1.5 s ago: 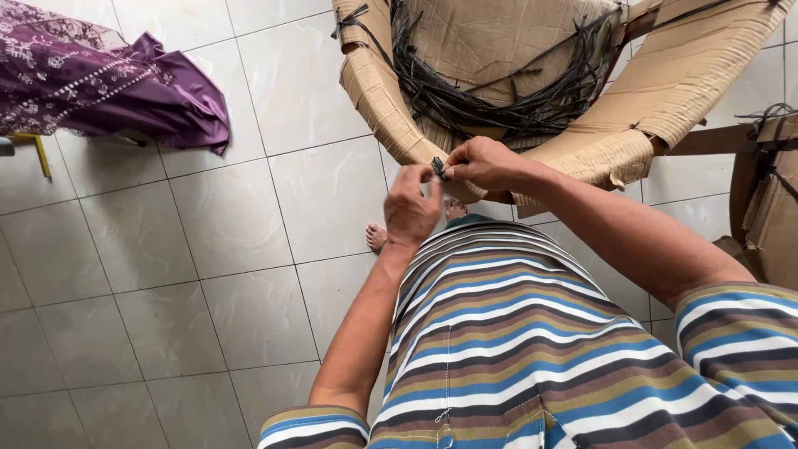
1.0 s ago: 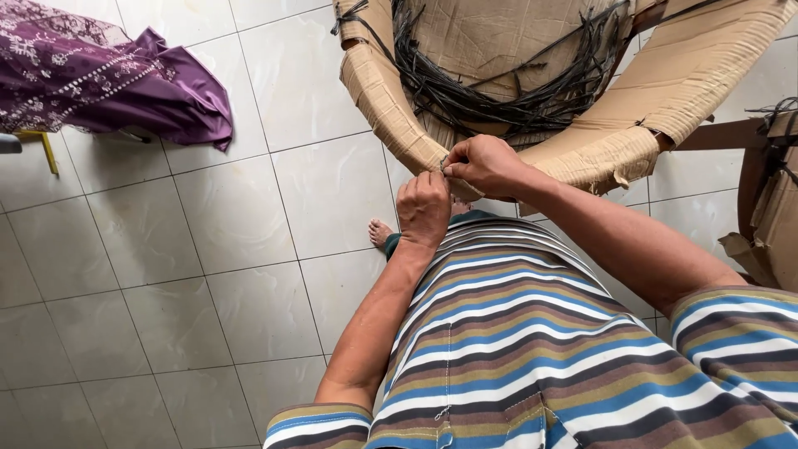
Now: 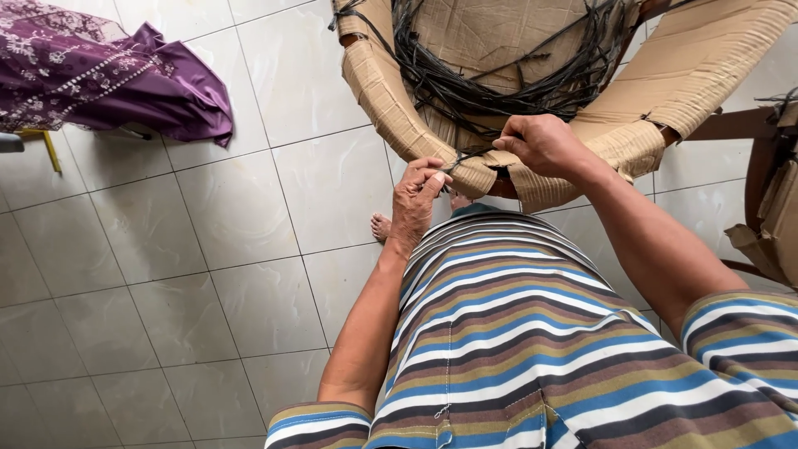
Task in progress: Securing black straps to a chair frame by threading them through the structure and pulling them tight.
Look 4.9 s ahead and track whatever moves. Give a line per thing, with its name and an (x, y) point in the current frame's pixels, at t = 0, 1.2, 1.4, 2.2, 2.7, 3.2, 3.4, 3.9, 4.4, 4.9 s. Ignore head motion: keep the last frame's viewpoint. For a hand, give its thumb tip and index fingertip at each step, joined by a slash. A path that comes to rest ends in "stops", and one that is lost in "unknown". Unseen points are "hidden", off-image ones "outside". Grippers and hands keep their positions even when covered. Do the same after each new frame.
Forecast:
black strap: (459, 160) (438, 143) (444, 146) (444, 159) (449, 169) (453, 161) stops
left hand: (441, 174)/(450, 178) (437, 147)/(441, 157) (450, 166)/(435, 135) (442, 169)/(438, 158) (454, 173)/(442, 169) (449, 169)/(444, 177) (441, 180)/(439, 188) (390, 259)/(389, 265) (333, 282)/(337, 286) (328, 191)/(331, 190)
right hand: (496, 144)/(504, 144) (450, 165)/(451, 158) (451, 154)/(453, 152) (451, 167)/(454, 163) (450, 162)/(450, 173) (452, 157)/(445, 154) (464, 145)/(455, 139) (488, 153)/(485, 146) (486, 157)/(487, 160) (464, 169)/(477, 162)

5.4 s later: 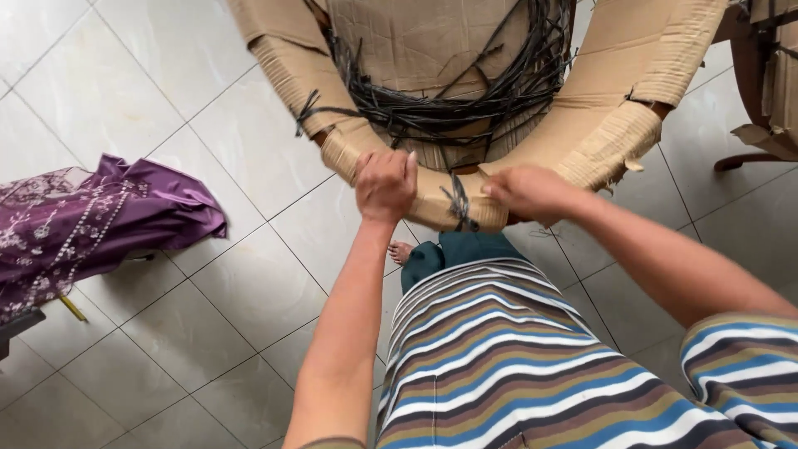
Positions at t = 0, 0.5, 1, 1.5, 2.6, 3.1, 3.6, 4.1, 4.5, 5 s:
black strap: hidden hidden (450, 107) (495, 160) (365, 223) (459, 89) (408, 151) (413, 150) (365, 171) (364, 179)
left hand: (415, 152)/(406, 166) (403, 148)/(399, 159) (405, 150)/(401, 161) (440, 208)/(439, 218) (331, 217)/(334, 225) (331, 194)/(340, 202) (355, 199)/(357, 206) (351, 202)/(353, 211) (319, 228)/(319, 246) (347, 208)/(346, 223)
right hand: (487, 193)/(487, 196) (477, 154)/(481, 156) (465, 99)/(454, 93) (537, 97)/(550, 77) (393, 222)/(385, 229) (484, 101)/(483, 98) (411, 144)/(409, 149) (416, 137)/(424, 145) (436, 113)/(443, 128) (376, 200)/(382, 202)

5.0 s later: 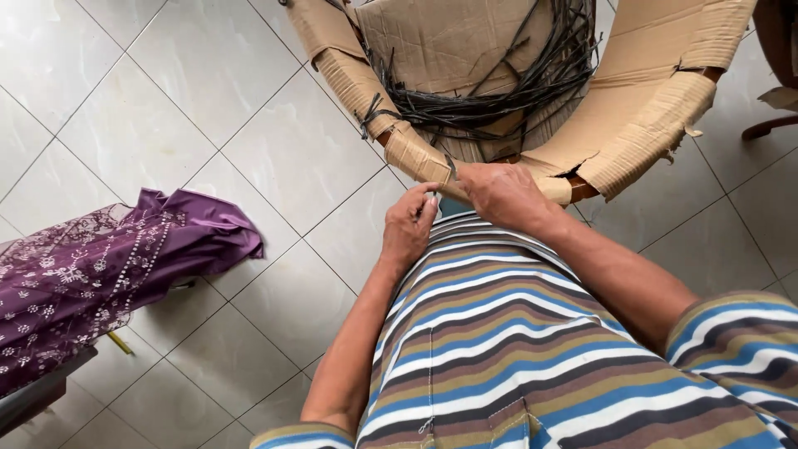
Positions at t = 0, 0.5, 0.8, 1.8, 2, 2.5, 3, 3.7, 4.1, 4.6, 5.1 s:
left hand: (433, 198)/(431, 213) (454, 188)/(459, 177) (459, 190)/(464, 184) (446, 178)/(447, 181) (448, 177)/(449, 187) (434, 168)/(443, 180) (433, 163)/(439, 161) (440, 188)/(434, 197) (439, 194)/(430, 200) (439, 200)/(438, 205) (454, 175)/(454, 165)
right hand: (463, 186)/(465, 188) (457, 189)/(466, 194) (461, 193)/(468, 196) (460, 167)/(462, 174) (472, 170)/(472, 169) (456, 177)/(451, 167) (453, 189)/(454, 189) (443, 182)/(445, 188) (440, 178)/(454, 172) (455, 153)/(464, 158) (448, 174)/(456, 178)

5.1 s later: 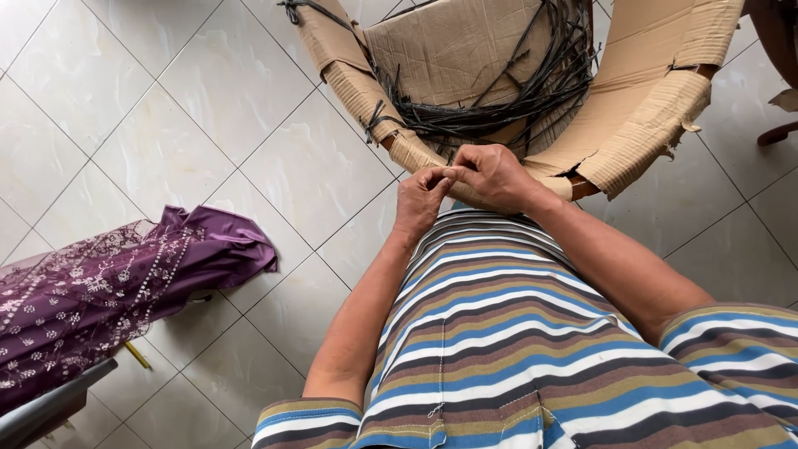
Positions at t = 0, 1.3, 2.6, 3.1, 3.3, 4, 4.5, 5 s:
black strap: (450, 166) (435, 162) (437, 188) (447, 178) (447, 174) (450, 170) (451, 171) (439, 170)
left hand: (454, 175)/(454, 167) (440, 180)/(423, 153) (428, 196)/(425, 203) (431, 196)/(431, 206) (429, 199)/(428, 207) (427, 177)/(435, 181) (433, 170)/(436, 175) (442, 173)/(443, 175)
right hand: (447, 172)/(454, 176) (441, 166)/(441, 166) (438, 172)/(445, 175) (459, 143)/(459, 154) (460, 143)/(459, 155) (457, 151)/(463, 155) (457, 158)/(465, 160) (444, 156)/(436, 153)

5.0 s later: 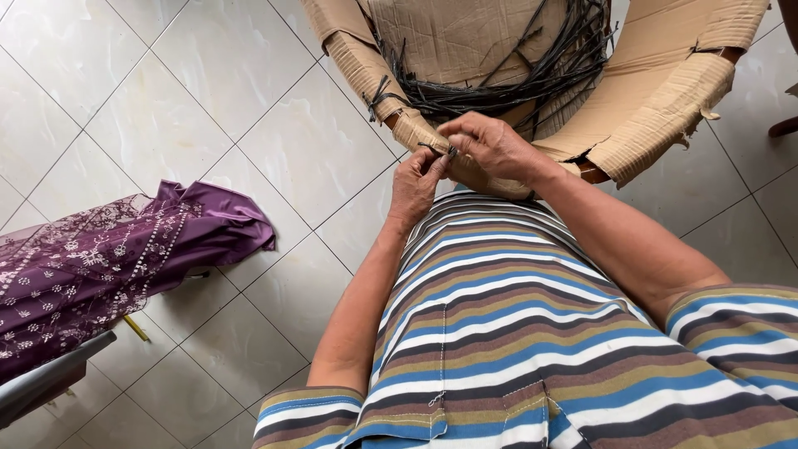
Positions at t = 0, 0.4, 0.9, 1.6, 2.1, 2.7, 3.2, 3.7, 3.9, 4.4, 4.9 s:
black strap: (444, 151) (437, 152) (433, 147) (432, 147) (440, 160) (441, 164) (440, 168) (442, 165) (447, 163) (452, 157) (452, 157)
left hand: (447, 155)/(448, 157) (441, 152)/(440, 154) (442, 170)/(416, 142) (440, 171)/(418, 141) (439, 166)/(439, 168) (447, 174)/(442, 169) (445, 171)/(440, 171) (442, 172)/(438, 173) (443, 178)/(439, 179) (439, 142)/(432, 152) (459, 85)/(442, 109)
right hand: (450, 136)/(442, 133) (448, 155)/(448, 156) (445, 158)/(447, 155) (440, 164)/(447, 163) (441, 163)/(449, 167) (444, 162)/(449, 169) (445, 163)/(449, 167) (447, 161)/(452, 163) (458, 154)/(462, 158) (482, 157)/(481, 161) (503, 136)/(506, 144)

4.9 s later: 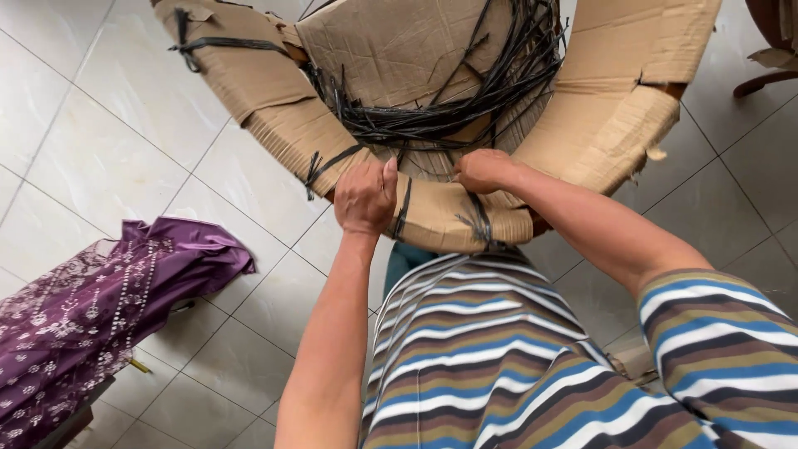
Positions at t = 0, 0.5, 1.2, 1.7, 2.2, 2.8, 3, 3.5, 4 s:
black strap: hidden hidden (463, 74) (412, 203) (407, 217) (346, 261) (343, 268) (275, 303) (258, 188)
left hand: (392, 162)/(380, 183) (385, 157)/(375, 175) (392, 172)/(384, 179) (398, 230)/(405, 244) (289, 279)/(292, 300) (282, 301)/(289, 303) (276, 319)/(279, 325) (249, 311)/(258, 312) (228, 204)/(236, 215)
right hand: (455, 176)/(460, 178) (478, 133)/(480, 128) (479, 84)/(474, 41) (425, 130)/(424, 102) (533, 105)/(535, 90) (278, 306)/(272, 299) (283, 310)/(288, 311) (286, 298)/(291, 299) (282, 164)/(295, 170)

